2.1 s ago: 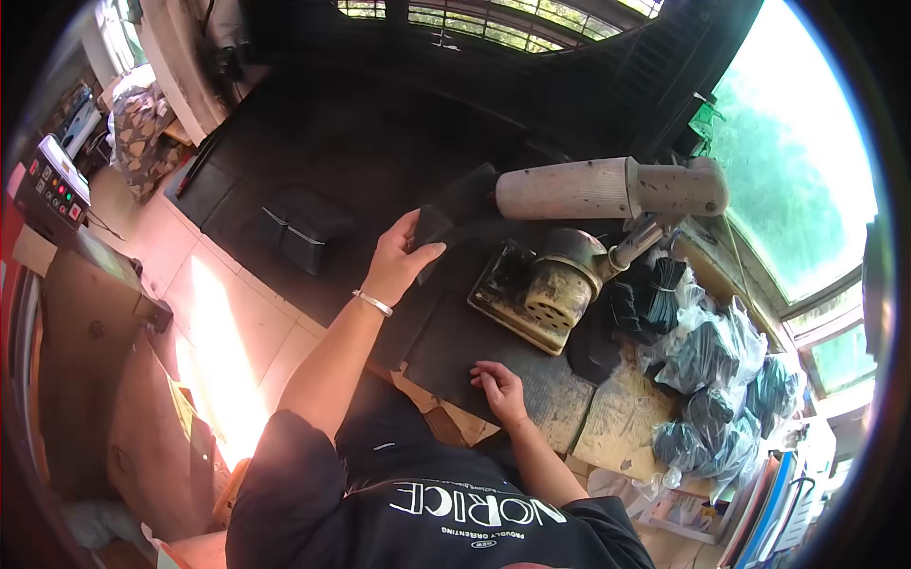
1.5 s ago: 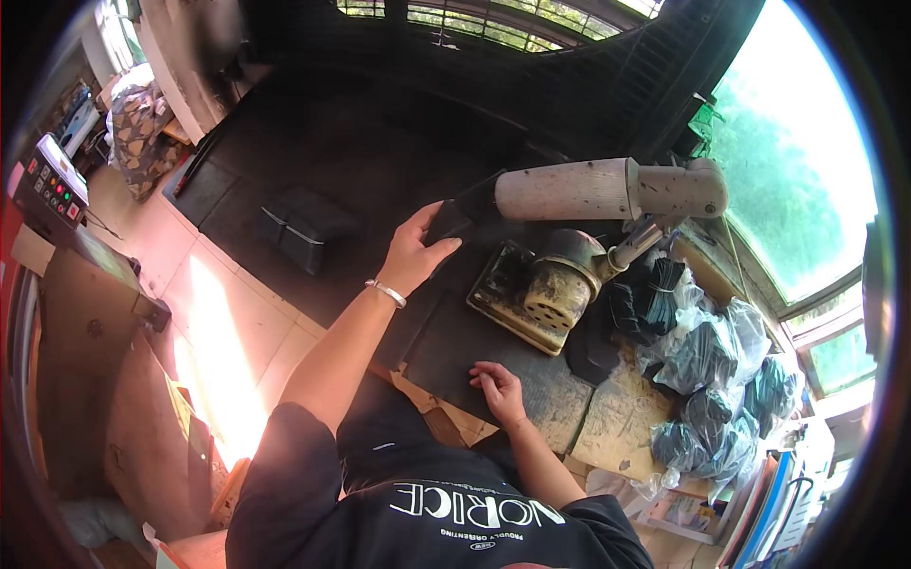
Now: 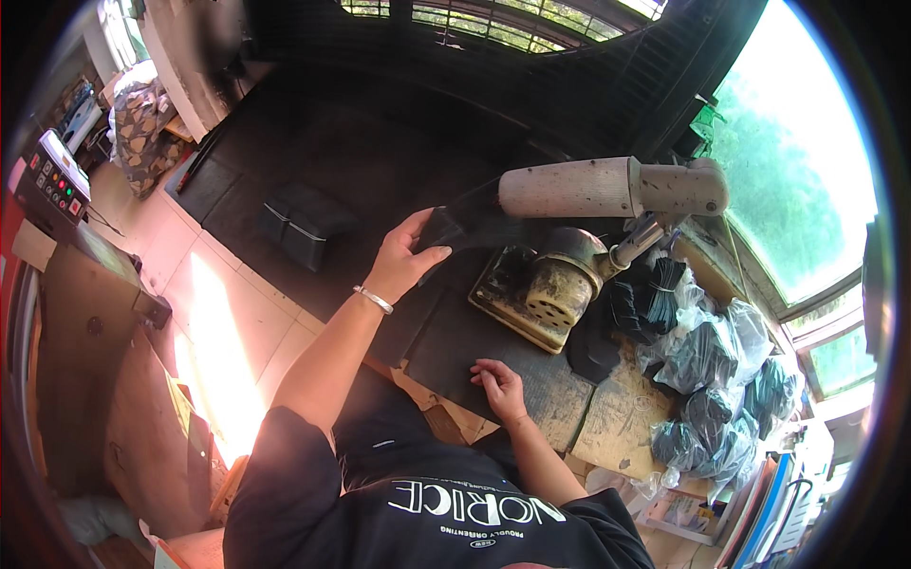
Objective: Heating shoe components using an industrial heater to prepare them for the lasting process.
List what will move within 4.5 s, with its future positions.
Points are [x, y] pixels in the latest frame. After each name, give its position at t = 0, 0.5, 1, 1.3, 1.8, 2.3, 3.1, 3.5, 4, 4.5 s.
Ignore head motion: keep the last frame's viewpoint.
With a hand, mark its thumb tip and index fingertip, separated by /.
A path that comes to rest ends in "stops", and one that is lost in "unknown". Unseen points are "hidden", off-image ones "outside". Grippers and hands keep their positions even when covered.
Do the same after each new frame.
stack of black shoe upper pieces: [455, 228] [460, 227] [495, 216] [490, 218] [471, 224] [455, 234] [467, 275] [476, 203] [485, 185] [478, 198]
left hand: [445, 253]/[441, 214] [453, 250]/[450, 213] [485, 234]/[483, 198] [478, 236]/[476, 200] [460, 246]/[459, 211] [444, 257]/[440, 219] [412, 301]/[422, 272] [412, 240]/[422, 222] [422, 238]/[437, 219] [424, 253]/[442, 233]

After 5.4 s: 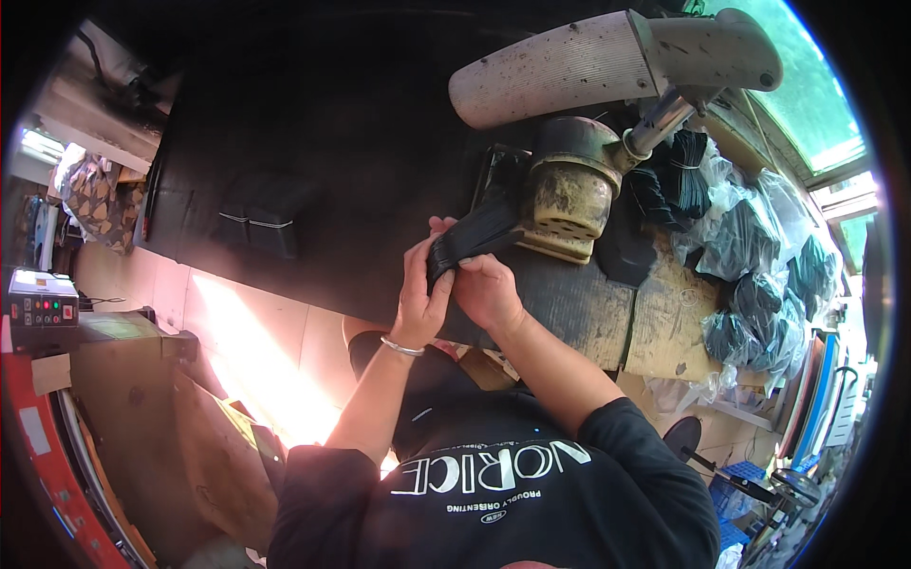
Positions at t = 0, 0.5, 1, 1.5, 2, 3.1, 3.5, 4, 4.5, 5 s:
stack of black shoe upper pieces: [471, 235] [411, 268] [404, 276] stops
stack of black shoe upper pieces: [623, 246] [623, 246] [623, 246] [622, 232] [608, 264] [563, 290] [558, 289] [560, 288] [571, 290] [430, 232]
left hand: [450, 271]/[433, 236] [353, 263]/[357, 261] [340, 287]/[303, 284] [462, 330]/[439, 297] [542, 347]/[529, 294] [549, 306]/[543, 257] [544, 299]/[547, 268] [546, 300]/[543, 285] [552, 301]/[551, 287] [416, 247]/[405, 232]
right hand: [470, 259]/[448, 226] [515, 290]/[514, 267] [613, 282]/[621, 261] [623, 256]/[628, 222] [602, 303]/[614, 273] [554, 309]/[568, 268] [556, 304]/[569, 264] [557, 312]/[569, 273] [556, 320]/[578, 281] [536, 323]/[545, 285]

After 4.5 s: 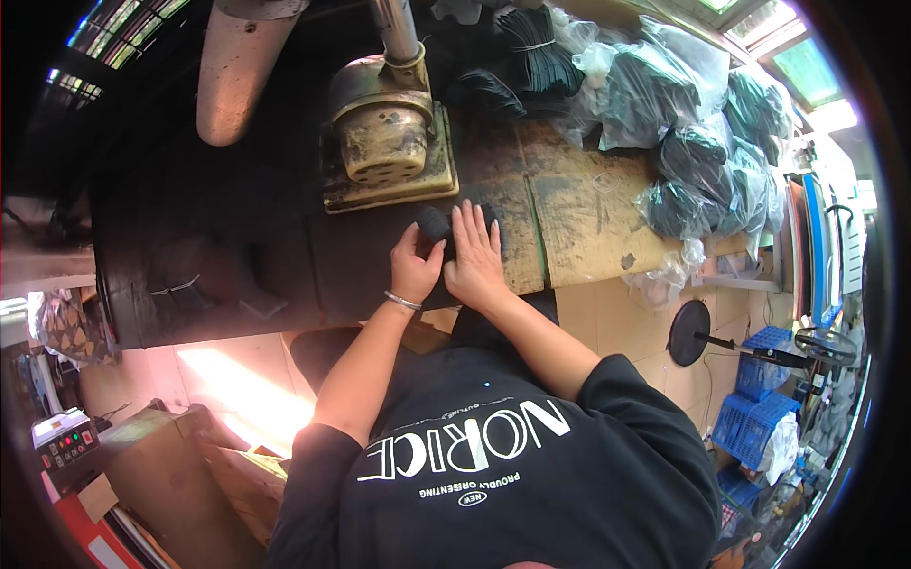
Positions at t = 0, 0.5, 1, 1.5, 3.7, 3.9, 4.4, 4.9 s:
stack of black shoe upper pieces: [444, 223] [265, 238] [205, 146] [201, 132] [202, 146] [192, 166] [184, 195] [203, 152]
left hand: [442, 241]/[435, 228] [275, 252]/[261, 243] [231, 151]/[217, 145] [229, 136]/[211, 124] [230, 152]/[215, 141] [218, 164]/[202, 157] [206, 200]/[191, 192] [234, 154]/[220, 145]
right hand: [457, 257]/[461, 209] [434, 269]/[422, 229] [430, 272]/[417, 239] unknown

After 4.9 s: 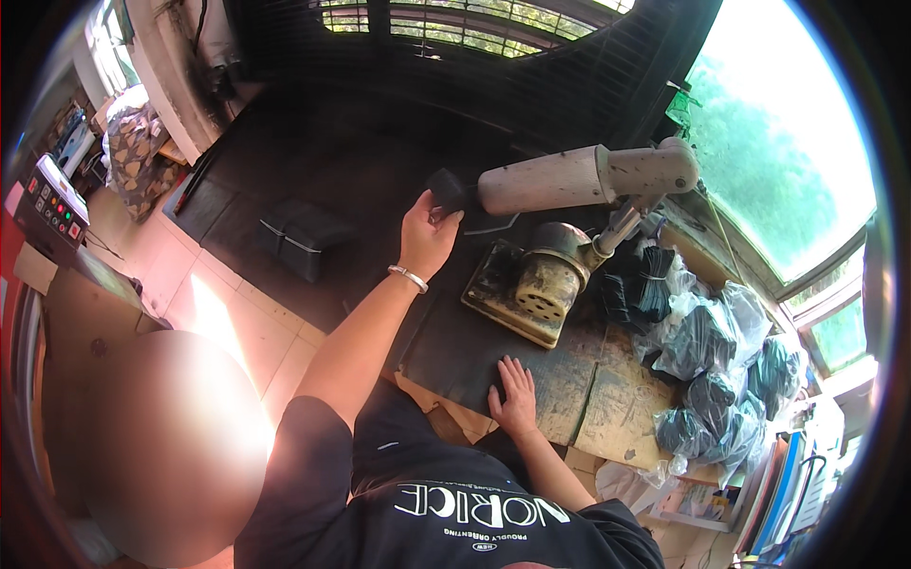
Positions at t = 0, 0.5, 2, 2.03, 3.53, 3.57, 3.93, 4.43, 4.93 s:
stack of black shoe upper pieces: [461, 196] [460, 198] [460, 211] [460, 211] [471, 287] [470, 285] [478, 252] [487, 221] [491, 233]
left hand: [461, 213]/[456, 197] [460, 216]/[455, 201] [451, 225]/[445, 202] [449, 226]/[443, 204] [465, 301]/[467, 274] [466, 299]/[468, 272] [471, 259]/[476, 240] [487, 225]/[491, 206] [491, 242]/[497, 223]

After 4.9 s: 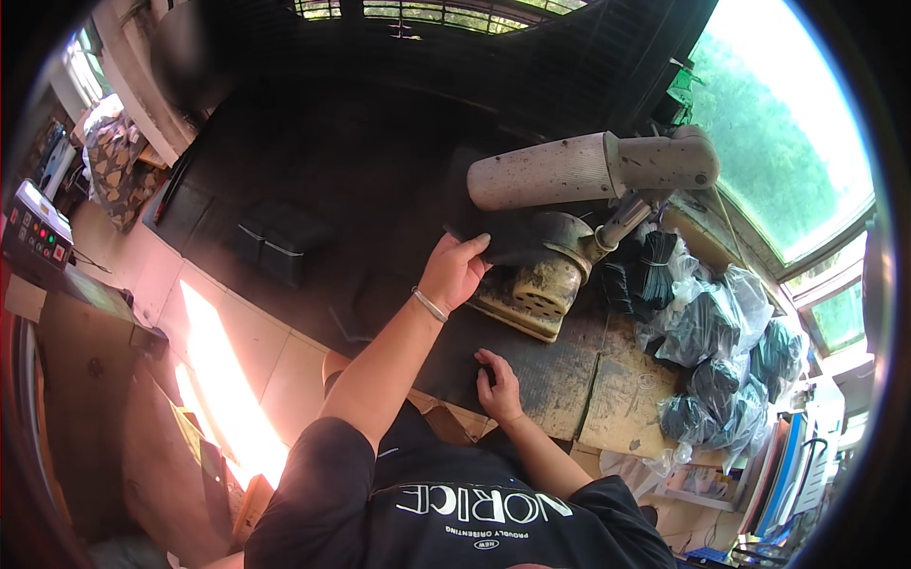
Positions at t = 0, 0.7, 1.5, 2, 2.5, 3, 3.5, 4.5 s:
stack of black shoe upper pieces: [484, 228] [479, 259] [466, 210] [463, 206] [462, 239] [460, 228] [455, 191] [450, 237]
left hand: [484, 237]/[490, 217] [474, 276]/[482, 251] [471, 223]/[477, 203] [470, 223]/[473, 201] [461, 263]/[469, 237] [460, 244]/[466, 222] [461, 216]/[463, 190] [448, 256]/[452, 233]

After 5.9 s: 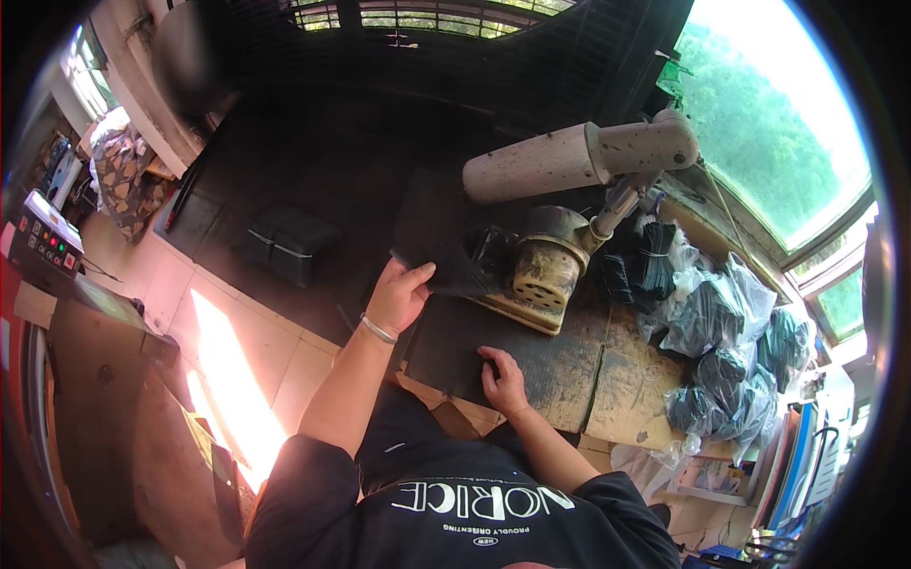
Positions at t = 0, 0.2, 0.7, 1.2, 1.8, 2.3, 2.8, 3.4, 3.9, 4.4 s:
stack of black shoe upper pieces: [437, 242] [440, 228] [443, 186] [439, 237] [455, 236] [449, 234] [440, 236] [430, 254] [515, 359] [498, 358]
left hand: [432, 265]/[434, 234] [435, 250]/[437, 224] [442, 212]/[442, 189] [431, 258]/[436, 232] [447, 256]/[455, 241] [439, 253]/[448, 240] [429, 258]/[439, 237] [417, 277]/[429, 255] [475, 366]/[505, 341] [476, 381]/[470, 336]

